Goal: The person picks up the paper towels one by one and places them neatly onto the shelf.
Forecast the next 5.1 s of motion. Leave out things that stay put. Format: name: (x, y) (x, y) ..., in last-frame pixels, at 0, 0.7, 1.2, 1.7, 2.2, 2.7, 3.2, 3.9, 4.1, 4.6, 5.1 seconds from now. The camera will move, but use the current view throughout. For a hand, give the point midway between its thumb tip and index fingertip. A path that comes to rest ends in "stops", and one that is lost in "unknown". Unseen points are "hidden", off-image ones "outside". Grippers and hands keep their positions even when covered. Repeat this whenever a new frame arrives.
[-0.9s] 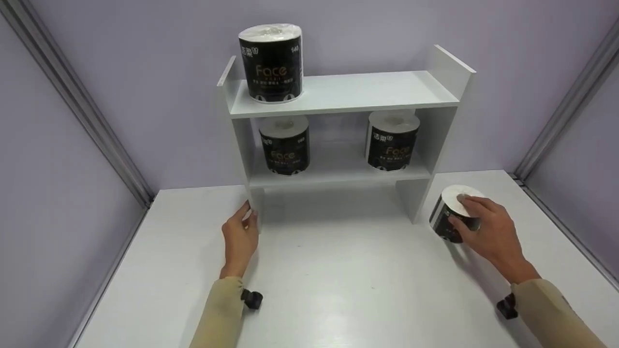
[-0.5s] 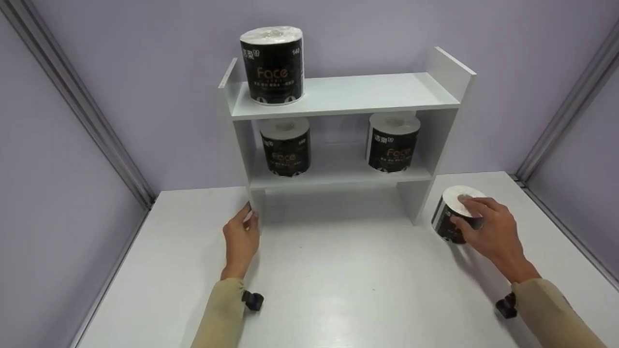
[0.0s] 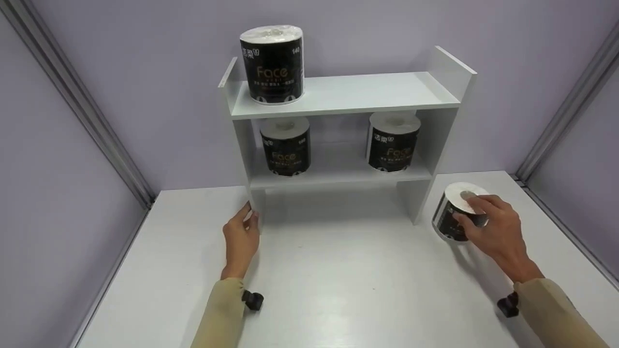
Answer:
black-wrapped paper roll: (460, 212) (463, 206) (466, 203) (467, 198) (469, 196) (474, 191) (476, 186) (478, 178) (479, 177) stops
right hand: (460, 206) (464, 202) (468, 198) (469, 194) (472, 193) (475, 187) (478, 182) (480, 173) (482, 172) (484, 169) (483, 166)

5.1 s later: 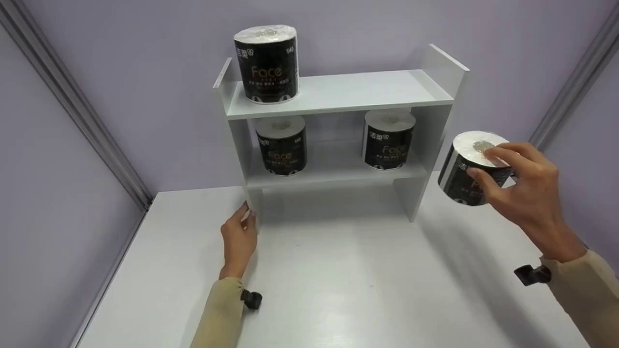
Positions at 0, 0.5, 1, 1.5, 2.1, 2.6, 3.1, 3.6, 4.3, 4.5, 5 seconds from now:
black-wrapped paper roll: (474, 168) (473, 162) (474, 157) (477, 151) (480, 143) (478, 137) (477, 130) (471, 124) (466, 115) (465, 111) (463, 103)
right hand: (477, 162) (478, 155) (478, 151) (481, 145) (485, 135) (484, 129) (483, 120) (477, 114) (472, 103) (470, 99) (468, 88)

